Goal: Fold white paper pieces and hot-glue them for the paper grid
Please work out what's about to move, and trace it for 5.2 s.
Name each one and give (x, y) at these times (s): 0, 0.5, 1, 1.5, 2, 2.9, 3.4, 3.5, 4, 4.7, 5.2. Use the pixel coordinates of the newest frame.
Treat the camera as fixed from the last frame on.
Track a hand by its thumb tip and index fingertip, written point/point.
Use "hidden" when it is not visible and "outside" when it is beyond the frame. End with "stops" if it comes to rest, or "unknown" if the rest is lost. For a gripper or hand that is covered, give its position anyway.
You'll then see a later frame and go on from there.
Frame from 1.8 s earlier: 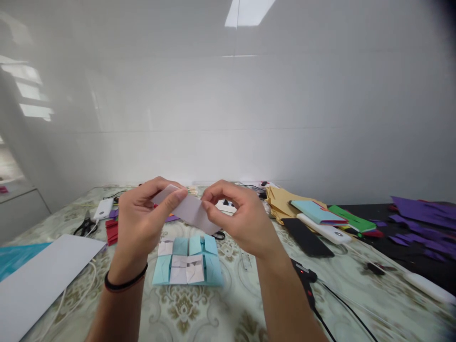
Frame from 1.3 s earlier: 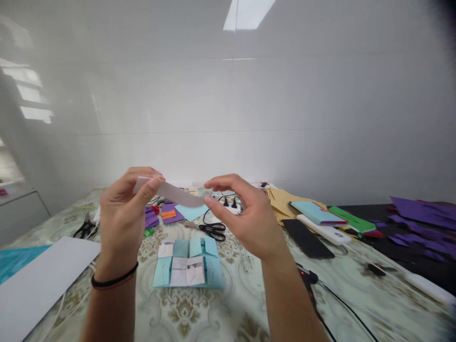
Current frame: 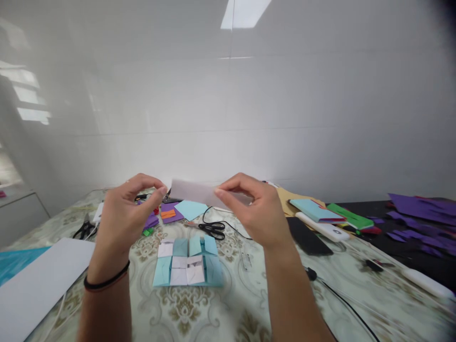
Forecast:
white paper piece: (207, 195) (207, 187) (184, 193) (195, 212) (197, 232) (203, 215) (206, 217) (206, 216) (207, 225) (212, 241) (211, 242)
left hand: (165, 188)/(164, 192) (166, 175)/(198, 185) (179, 187)/(181, 207) (192, 201)/(185, 219) (196, 227)/(188, 235) (197, 196)/(197, 210) (199, 200)/(200, 207) (200, 199)/(202, 207) (202, 201)/(203, 212) (208, 208)/(207, 221) (205, 206)/(206, 218)
right hand: (217, 190)/(219, 197) (222, 179)/(221, 187) (282, 169)/(211, 165) (261, 169)/(271, 201) (273, 165)/(281, 206) (202, 192)/(206, 199) (203, 194)/(207, 197) (204, 195)/(210, 198) (204, 197)/(208, 202) (230, 197)/(242, 211) (231, 198)/(240, 208)

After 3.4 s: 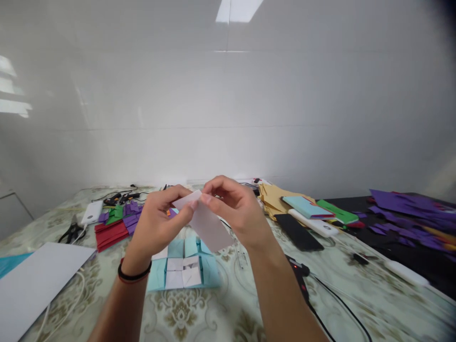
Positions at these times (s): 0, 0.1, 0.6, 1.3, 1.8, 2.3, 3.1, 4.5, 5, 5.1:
white paper piece: (204, 220) (204, 220) (206, 230) (212, 248) (210, 249) (209, 247) (208, 236) (198, 204) (205, 204) (203, 202)
left hand: (196, 202)/(198, 210) (198, 201)/(200, 209) (200, 204)/(201, 215) (206, 211)/(206, 226) (203, 209)/(205, 223) (203, 207)/(206, 220) (205, 204)/(207, 215) (261, 256)/(277, 270) (196, 192)/(200, 198) (179, 185)/(180, 191)
right hand: (201, 196)/(205, 199) (203, 197)/(208, 201) (202, 200)/(207, 205) (233, 201)/(244, 215) (234, 202)/(242, 212) (229, 202)/(238, 212) (216, 181)/(228, 203) (198, 186)/(201, 189) (201, 185)/(203, 187) (202, 184)/(203, 186)

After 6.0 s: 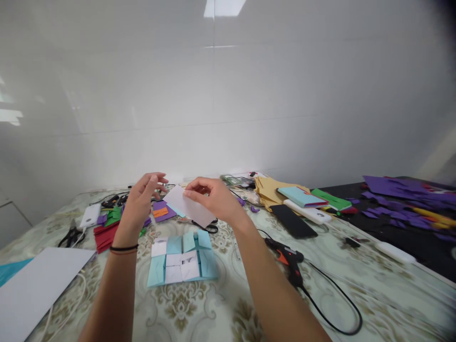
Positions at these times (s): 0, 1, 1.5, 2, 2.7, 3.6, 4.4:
white paper piece: (190, 206) (133, 185) (181, 208) (182, 208) (184, 204) (194, 206) (202, 305)
left hand: (158, 175)/(166, 178) (99, 173)/(95, 176) (177, 189)/(179, 196) (174, 186)/(175, 194) (163, 182)/(165, 187) (144, 192)/(143, 196) (201, 309)/(200, 332)
right hand: (183, 191)/(185, 195) (195, 192)/(200, 196) (183, 194)/(185, 199) (186, 198)/(187, 201) (184, 191)/(184, 192) (201, 198)/(203, 204) (206, 297)/(209, 295)

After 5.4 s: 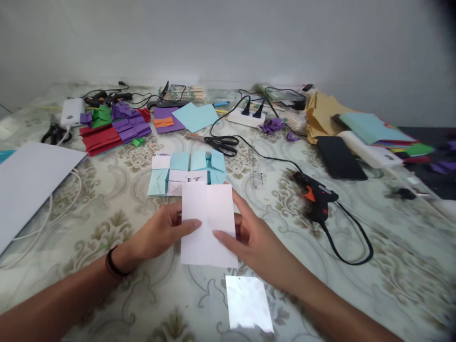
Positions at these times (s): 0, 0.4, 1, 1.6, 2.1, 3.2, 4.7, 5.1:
white paper piece: (208, 225) (204, 223) (207, 231) (211, 231) (206, 217) (208, 228) (219, 274) (215, 248)
left hand: (204, 222)/(209, 219) (196, 221)/(202, 210) (198, 220)/(202, 232) (206, 232)/(201, 237) (193, 205)/(186, 228) (202, 230)/(208, 247) (203, 226)/(191, 247) (206, 236)/(184, 253)
right hand: (214, 230)/(220, 186) (232, 230)/(204, 219) (215, 236)/(212, 239) (216, 228)/(221, 209) (219, 221)/(211, 222) (223, 236)/(205, 214) (222, 296)/(206, 291) (211, 248)/(222, 253)

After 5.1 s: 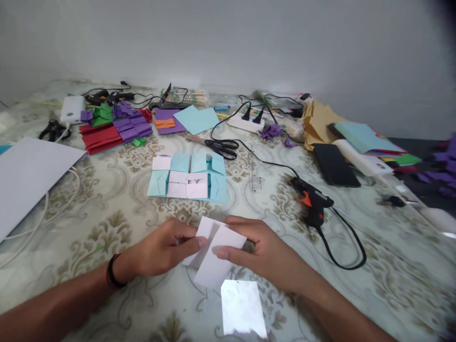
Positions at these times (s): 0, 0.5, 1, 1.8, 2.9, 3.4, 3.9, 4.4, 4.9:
white paper piece: (215, 251) (218, 253) (213, 240) (216, 256) (215, 247) (215, 252) stops
left hand: (207, 239)/(184, 255) (205, 237)/(194, 258) (206, 235)/(203, 240) (209, 242)/(191, 260) (205, 232)/(198, 245) (201, 229)/(204, 219) (202, 229)/(205, 221) (201, 229)/(205, 223) (198, 226)/(204, 220)
right hand: (211, 251)/(221, 256) (213, 263)/(219, 256) (216, 279)/(214, 261) (208, 247)/(218, 250) (218, 226)/(216, 232) (216, 230)/(216, 239) (215, 230)/(218, 240) (214, 231)/(220, 241) (222, 221)/(230, 241)

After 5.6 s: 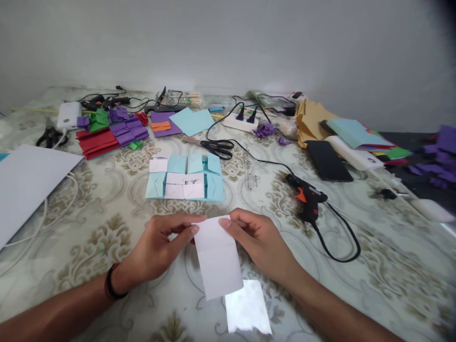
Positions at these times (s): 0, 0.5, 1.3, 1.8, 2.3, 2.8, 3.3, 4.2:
white paper piece: (217, 256) (212, 250) (210, 242) (208, 234) (209, 230) (206, 222) (203, 222) (211, 232)
left hand: (197, 226)/(206, 220) (194, 222)/(203, 215) (191, 216)/(200, 209) (189, 212)/(197, 206) (195, 221)/(198, 201) (189, 210)/(193, 200) (187, 204)/(192, 197) (190, 214)/(195, 201)
right hand: (220, 218)/(228, 236) (221, 217)/(224, 235) (213, 223)/(225, 243) (212, 226)/(225, 241) (211, 222)/(222, 235) (211, 224)/(225, 239) (210, 226)/(219, 236) (217, 220)/(218, 233)

